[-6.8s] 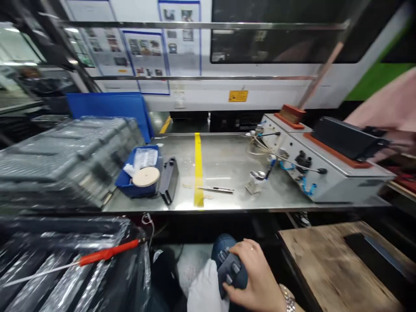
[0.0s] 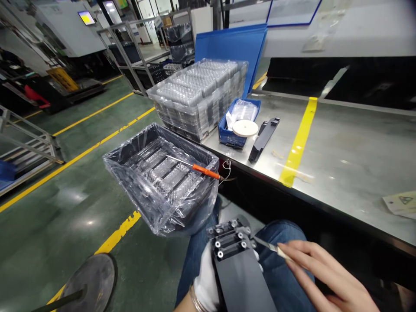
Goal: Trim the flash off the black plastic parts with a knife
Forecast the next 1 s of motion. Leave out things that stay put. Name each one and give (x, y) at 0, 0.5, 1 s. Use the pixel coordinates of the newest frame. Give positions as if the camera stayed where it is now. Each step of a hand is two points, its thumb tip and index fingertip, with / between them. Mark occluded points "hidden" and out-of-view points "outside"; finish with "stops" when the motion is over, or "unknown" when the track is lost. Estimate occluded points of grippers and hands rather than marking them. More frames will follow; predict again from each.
small trimming knife: (276, 250) (252, 245) (269, 235)
right hand: (288, 268)/(277, 253) (265, 262)/(258, 247) (278, 251)/(269, 240)

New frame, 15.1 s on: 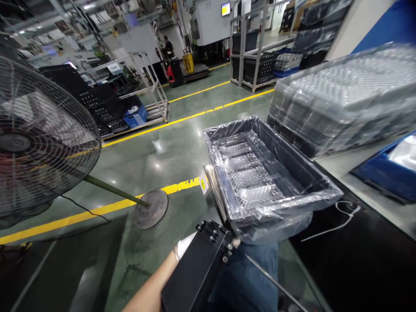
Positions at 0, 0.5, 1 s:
black plastic housing part: hidden (206, 246) (233, 277)

